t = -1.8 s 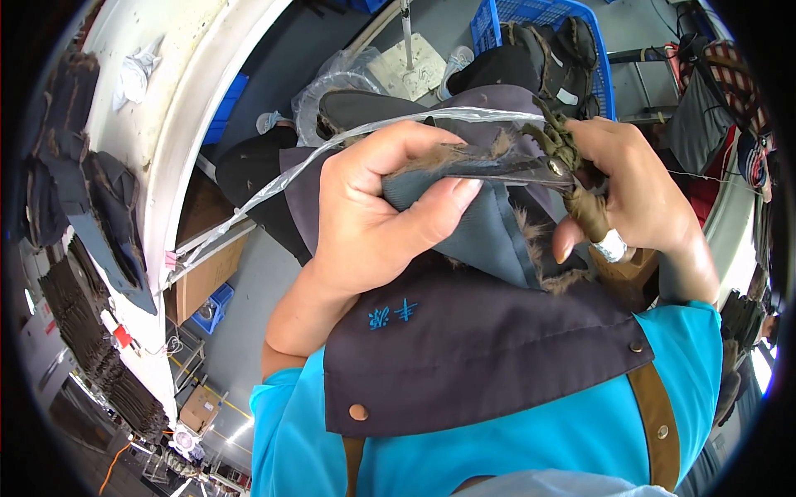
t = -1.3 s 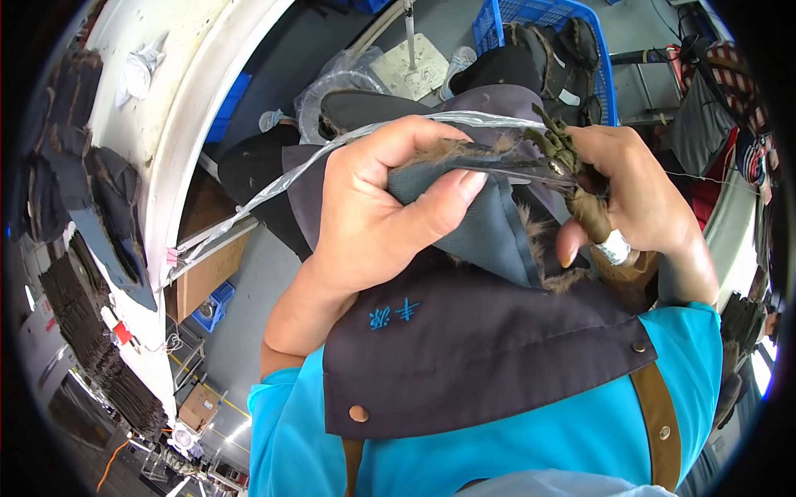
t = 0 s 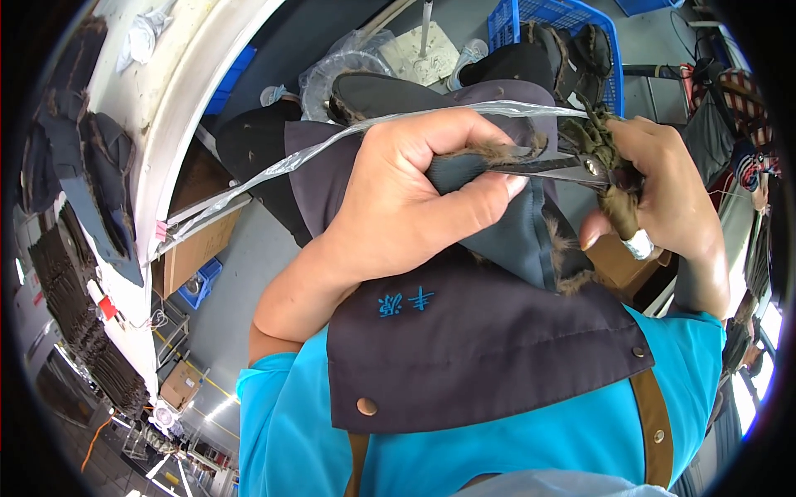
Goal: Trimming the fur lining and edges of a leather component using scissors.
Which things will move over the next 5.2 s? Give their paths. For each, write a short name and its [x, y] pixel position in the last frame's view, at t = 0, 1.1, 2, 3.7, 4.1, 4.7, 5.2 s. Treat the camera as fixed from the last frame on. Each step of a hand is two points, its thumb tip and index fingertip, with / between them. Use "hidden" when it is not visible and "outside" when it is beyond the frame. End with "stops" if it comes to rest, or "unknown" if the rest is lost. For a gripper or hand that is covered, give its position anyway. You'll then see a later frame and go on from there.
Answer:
scissors with cloth-wrapped handles: [595, 171] [587, 175] [577, 176] [574, 189] [577, 200] [562, 193] [562, 189]
left hand: [510, 187]/[509, 159] [505, 195]/[502, 178] [496, 198]/[492, 184] [489, 175]/[480, 152] [486, 170]/[476, 149] [488, 180]/[481, 153] [489, 178]/[481, 154]
right hand: [601, 198]/[612, 162] [596, 206]/[614, 159] [597, 196]/[624, 169] [550, 232]/[564, 195] [570, 221]/[574, 197] [558, 214]/[580, 192] [551, 212]/[573, 192]

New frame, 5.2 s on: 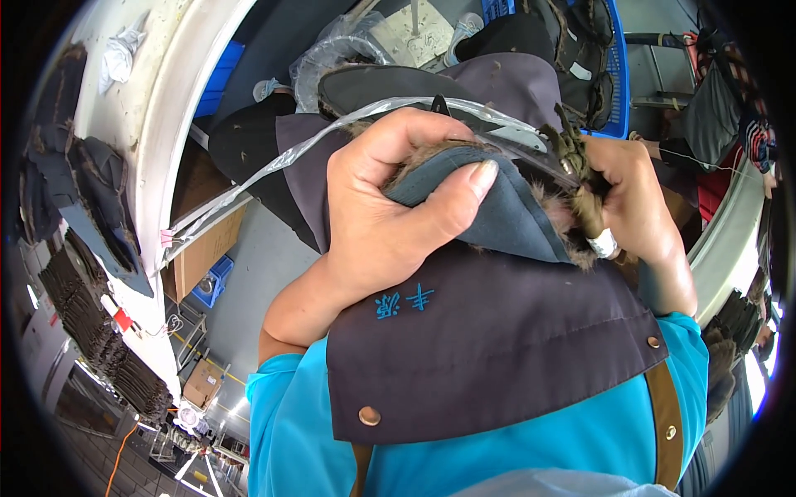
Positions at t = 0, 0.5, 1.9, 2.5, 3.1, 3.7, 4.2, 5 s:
scissors with cloth-wrapped handles: [568, 173] [575, 89] [614, 174] [607, 175] [602, 179] [596, 177] [595, 73] [549, 80]
fur-lined blue-grey leather piece: [501, 205] [510, 210] [518, 225] [515, 228] [518, 233] [520, 229] [526, 198] [231, 13]
left hand: [483, 171]/[472, 145] [505, 181]/[480, 144] [515, 217]/[512, 192] [508, 223]/[510, 195] [505, 224]/[509, 193] [519, 218]/[516, 197] [516, 200]/[511, 163] unknown
right hand: [557, 198]/[580, 176] [520, 195]/[516, 147] [626, 242]/[647, 168] [622, 226]/[644, 151] [623, 212]/[645, 151] [616, 211]/[648, 153] [608, 114]/[569, 122] [540, 53]/[542, 69]

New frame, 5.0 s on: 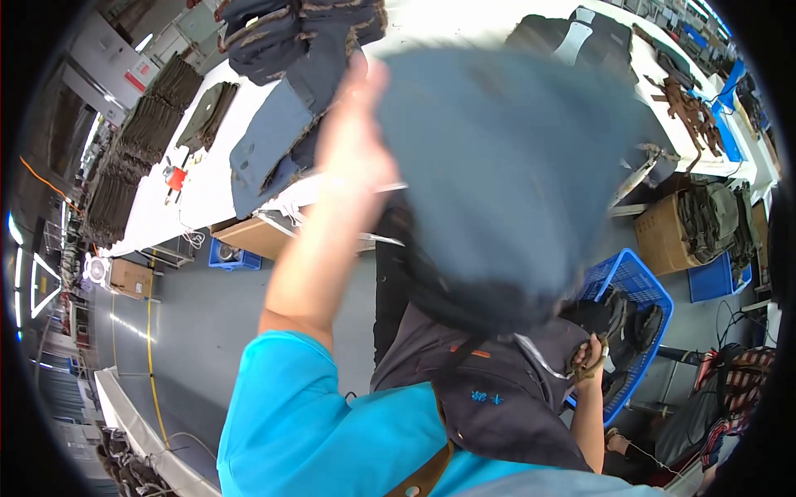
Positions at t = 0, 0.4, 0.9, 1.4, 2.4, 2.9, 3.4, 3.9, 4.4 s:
scissors with cloth-wrapped handles: [588, 354] [587, 352] [589, 343] [586, 346] [591, 341] [588, 341] [581, 360] [634, 338] [701, 313]
fur-lined blue-grey leather piece: [498, 180] [276, 117] hidden hidden hidden hidden [278, 134] stops
fur-lined blue-grey leather piece: [572, 43] [572, 43] [572, 43] [572, 48] [464, 39] [526, 216] [556, 314] [561, 299] [574, 299]
left hand: [361, 65]/[382, 75] [233, 117]/[234, 105] [369, 98]/[378, 103] [571, 96]/[583, 61] [529, 19]/[522, 32] [566, 127]/[567, 128] [583, 283]/[592, 292] [552, 264]/[581, 278] [535, 287]/[564, 304]
right hand: [596, 335]/[590, 346] [592, 333]/[586, 341] [589, 328]/[576, 340] [588, 329]/[574, 339] [589, 328]/[575, 338] [588, 328]/[575, 336] [590, 340]/[587, 337] [636, 313]/[636, 308] [700, 292]/[694, 275]

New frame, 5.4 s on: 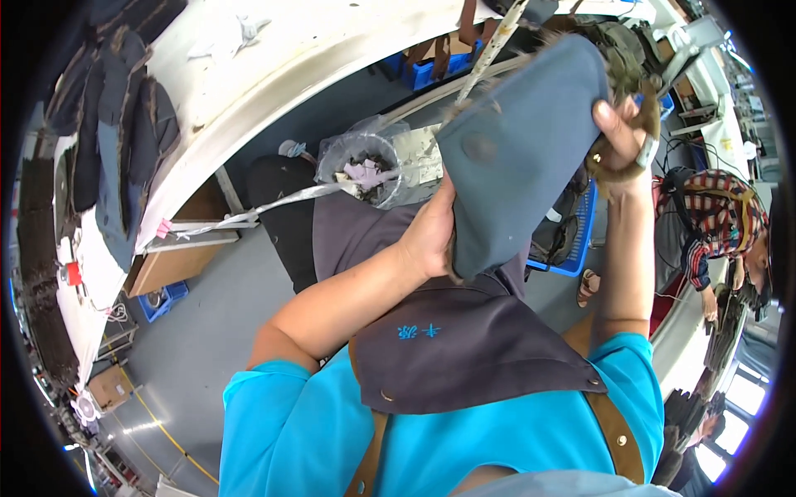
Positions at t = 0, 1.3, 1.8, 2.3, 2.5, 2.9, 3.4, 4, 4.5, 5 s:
scissors with cloth-wrapped handles: [649, 99] [486, 223] [529, 215] [519, 217] [521, 214] [594, 222] [544, 289] [530, 290] [529, 292] [524, 293]
fur-lined blue-grey leather piece: [516, 149] [447, 266] [469, 280] [471, 283] [472, 282] [479, 268] [479, 272] [479, 277] stops
left hand: [451, 164]/[506, 180] [439, 263]/[444, 248] [470, 262]/[477, 250] [474, 257]/[477, 250] [472, 257]/[476, 249] [469, 265]/[472, 250] [468, 275]/[471, 254] stops
right hand: [598, 108]/[610, 64] [459, 269]/[462, 256] [505, 283]/[498, 214] [499, 285]/[485, 222] [501, 277]/[489, 227] [567, 274]/[565, 238] [541, 311]/[557, 279] [534, 303]/[545, 280] [525, 303]/[540, 288] [525, 306]/[541, 291]

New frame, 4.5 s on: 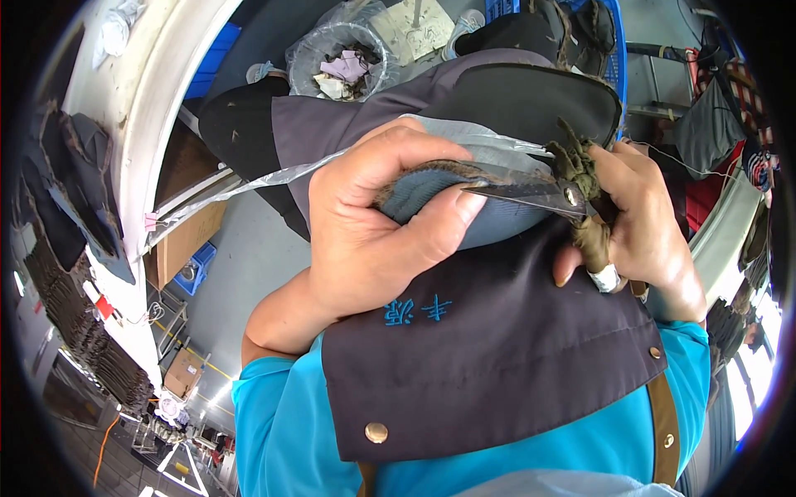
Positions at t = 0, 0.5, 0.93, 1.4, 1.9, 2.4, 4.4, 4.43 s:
scissors with cloth-wrapped handles: [572, 198] [565, 196] [564, 199] [566, 199] [564, 200] [570, 201] [595, 186] [594, 187]
fur-lined blue-grey leather piece: [491, 201] [489, 199] [491, 197] [489, 201] [488, 203] [489, 206] [496, 175] [497, 177]
left hand: [465, 204]/[466, 160] [468, 194]/[468, 162] [469, 190]/[467, 170] [467, 194]/[466, 170] [468, 201]/[466, 177] [460, 203]/[464, 177] [492, 187]/[515, 146] [491, 188]/[515, 147]
right hand: [568, 215]/[589, 191] [568, 217]/[590, 195] [567, 222]/[576, 200] [565, 219]/[578, 192] [564, 221]/[587, 199] [571, 223]/[594, 196] [603, 208]/[608, 184] [603, 211]/[606, 189]

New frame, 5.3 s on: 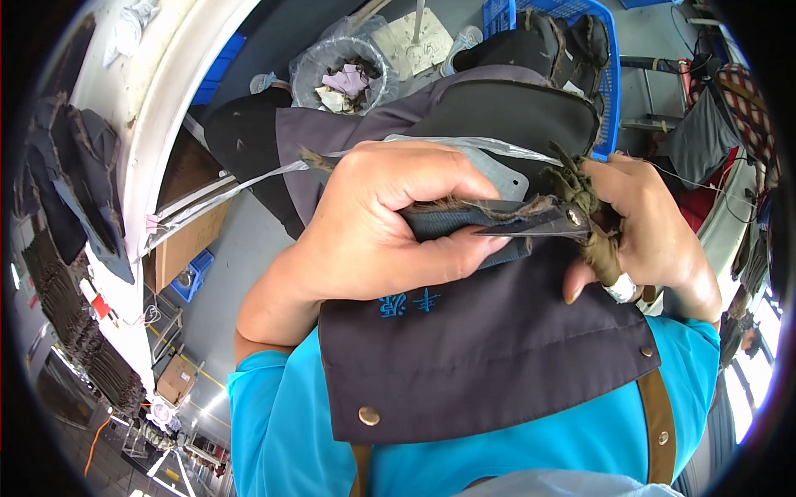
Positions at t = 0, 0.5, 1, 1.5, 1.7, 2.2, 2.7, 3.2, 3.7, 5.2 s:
scissors with cloth-wrapped handles: [575, 219] [580, 223] [584, 222] [584, 229] [587, 230] [586, 240] [592, 221] [584, 224] [586, 228] [603, 135]
fur-lined blue-grey leather piece: [473, 217] [475, 222] [480, 221] [480, 228] [479, 230] [481, 232] [486, 235] [485, 235] [487, 239] [488, 221]
left hand: [484, 243]/[489, 219] [481, 249]/[481, 221] [477, 243]/[481, 226] [477, 253]/[478, 238] [477, 257]/[475, 241] [474, 265]/[479, 236] [474, 265]/[483, 235] [473, 264]/[477, 237] [477, 265]/[477, 241] [477, 243]/[477, 214]
right hand: [574, 243]/[593, 205] [586, 252]/[602, 219] [591, 254]/[608, 224] [595, 248]/[612, 212] [605, 245]/[620, 215] [594, 280]/[619, 243] [605, 251]/[631, 201] [610, 239]/[629, 201] [620, 237]/[640, 208] [622, 290]/[564, 176]

